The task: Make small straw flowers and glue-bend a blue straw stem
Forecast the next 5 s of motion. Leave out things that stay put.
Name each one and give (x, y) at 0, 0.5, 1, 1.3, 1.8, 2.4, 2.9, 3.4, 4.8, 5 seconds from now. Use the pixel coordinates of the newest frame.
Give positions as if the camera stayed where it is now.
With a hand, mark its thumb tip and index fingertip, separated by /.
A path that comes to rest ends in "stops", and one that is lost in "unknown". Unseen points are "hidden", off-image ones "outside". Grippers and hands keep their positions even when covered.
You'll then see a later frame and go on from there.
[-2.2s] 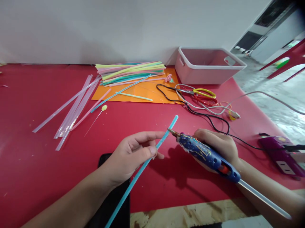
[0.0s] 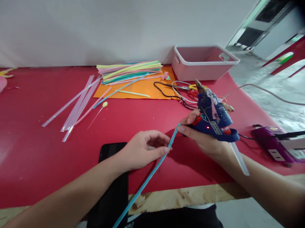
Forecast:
blue plastic straw: (149, 179) (148, 161) (150, 159) (151, 160) (151, 159) (149, 159) (147, 158) stops
blue hot glue gun: (213, 120) (206, 133) (199, 144) (198, 145) (200, 145) (201, 145) (202, 143) (202, 142) (204, 140) (204, 140)
left hand: (172, 151)/(170, 146) (160, 135)/(161, 128) (158, 136)/(156, 113) (159, 136)/(150, 114) (160, 137)/(151, 117) (160, 138)/(154, 121) (160, 138)/(155, 123) (159, 139)/(154, 125) (159, 138)/(155, 120) (159, 138)/(155, 119)

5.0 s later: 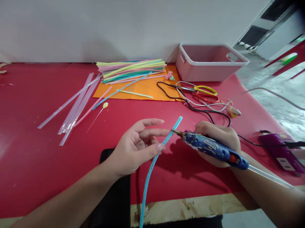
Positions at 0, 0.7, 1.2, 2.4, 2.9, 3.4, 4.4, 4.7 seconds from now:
blue plastic straw: (151, 168) (150, 169) (150, 170) (152, 176) (155, 180) (154, 169) stops
blue hot glue gun: (213, 149) (214, 148) (215, 147) (218, 126) (226, 131) (233, 136) (209, 152) (209, 152)
left hand: (165, 147)/(161, 125) (166, 147)/(164, 124) (166, 148)/(164, 125) (170, 156)/(173, 137) (178, 162)/(173, 160) (170, 145)/(161, 140) (172, 149)/(165, 132) (171, 151)/(165, 132)
right hand: (194, 149)/(197, 142) (194, 147)/(197, 141) (195, 143)/(198, 141) (187, 137)/(192, 130) unknown

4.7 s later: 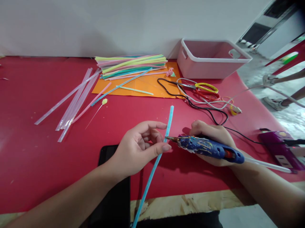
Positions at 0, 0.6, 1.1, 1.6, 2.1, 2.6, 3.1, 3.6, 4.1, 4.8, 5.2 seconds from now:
blue hot glue gun: (209, 149) (210, 148) (211, 148) (212, 147) (214, 146) (214, 145) (216, 145) (216, 144) (217, 144) (219, 143) (220, 142)
left hand: (172, 147)/(166, 129) (172, 148)/(167, 130) (172, 150)/(168, 131) (173, 150)/(170, 131) (174, 151)/(171, 133) (174, 152)/(172, 133) (174, 152)/(173, 132) (173, 153)/(174, 133) (174, 153)/(174, 134) (173, 158)/(176, 135) (174, 161)/(179, 136)
right hand: (192, 148)/(192, 141) (192, 148)/(193, 141) (192, 146)/(194, 141) (193, 147)/(195, 140) (193, 147)/(196, 140) (193, 145)/(198, 141) (193, 144)/(197, 139) (195, 143)/(198, 138) (195, 142)/(198, 137) (197, 141)/(198, 136) (198, 141)/(200, 136)

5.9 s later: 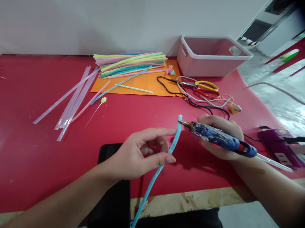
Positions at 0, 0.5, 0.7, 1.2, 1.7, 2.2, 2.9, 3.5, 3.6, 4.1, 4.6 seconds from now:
blue plastic straw: (160, 170) (161, 170) (159, 171) (155, 169) (154, 153) (155, 154) (157, 152) (157, 151) (157, 151) (157, 153) (157, 154)
blue hot glue gun: (221, 139) (219, 135) (214, 128) (202, 125) (202, 136) (202, 139) (202, 138) (202, 138) (202, 137) (202, 137) (204, 136)
left hand: (174, 161)/(180, 135) (174, 163)/(180, 137) (176, 158)/(176, 134) (176, 135)/(164, 124) (169, 132)/(158, 122) (169, 136)/(160, 123) (168, 138)/(165, 120) (169, 139)/(167, 123) (168, 139)/(166, 123) (169, 138)/(167, 123) (171, 137)/(164, 124)
right hand: (199, 137)/(202, 134) (197, 135)/(199, 132) (196, 129)/(200, 127) (185, 128)/(188, 125) (187, 135)/(188, 130) (191, 142)/(188, 135) (189, 141)/(188, 134) (189, 141)/(188, 133) (190, 141)/(188, 133) (190, 139)/(188, 132) (187, 136)/(190, 131)

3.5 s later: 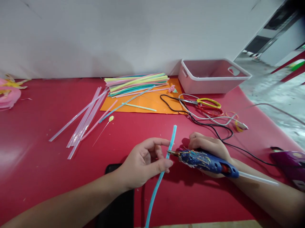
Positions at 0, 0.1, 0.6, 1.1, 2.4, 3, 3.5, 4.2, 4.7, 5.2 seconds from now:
blue plastic straw: (161, 176) (161, 176) (161, 178) (161, 179) (159, 179) (160, 179) (160, 180) (156, 180) stops
left hand: (173, 164)/(170, 145) (172, 164)/(170, 145) (173, 163)/(171, 146) (174, 162)/(168, 146) (170, 160)/(161, 146) (172, 160)/(165, 145) (174, 161)/(165, 155) (173, 159)/(163, 155) (172, 159)/(166, 149) (171, 157)/(167, 146)
right hand: (194, 164)/(192, 155) (194, 164)/(192, 155) (194, 162)/(192, 154) (191, 157)/(194, 153) (193, 162)/(192, 154) (194, 162)/(193, 155) (194, 164)/(192, 155) (191, 158)/(192, 153) stops

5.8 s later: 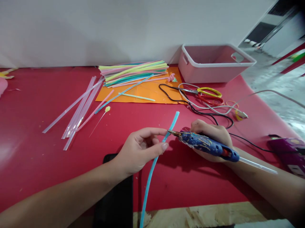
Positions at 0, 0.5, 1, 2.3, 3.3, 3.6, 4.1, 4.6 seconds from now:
blue plastic straw: (153, 167) (153, 167) (154, 168) (155, 170) (156, 171) (157, 172) (156, 172) (155, 169)
blue hot glue gun: (208, 146) (208, 145) (209, 144) (212, 143) (211, 141) (211, 140) (211, 140) (219, 132)
left hand: (169, 146)/(168, 133) (169, 148)/(169, 135) (171, 149)/(171, 135) (172, 154)/(173, 135) (173, 158)/(177, 139) (173, 159)/(176, 140) (174, 160)/(177, 140) (170, 145)/(166, 129)
right hand: (189, 144)/(193, 141) (190, 145)/(194, 140) (190, 143)/(195, 140) (190, 142)/(194, 138) (192, 137)/(193, 135) (192, 137)/(192, 135) (192, 136)/(193, 135) (194, 131)/(198, 132)

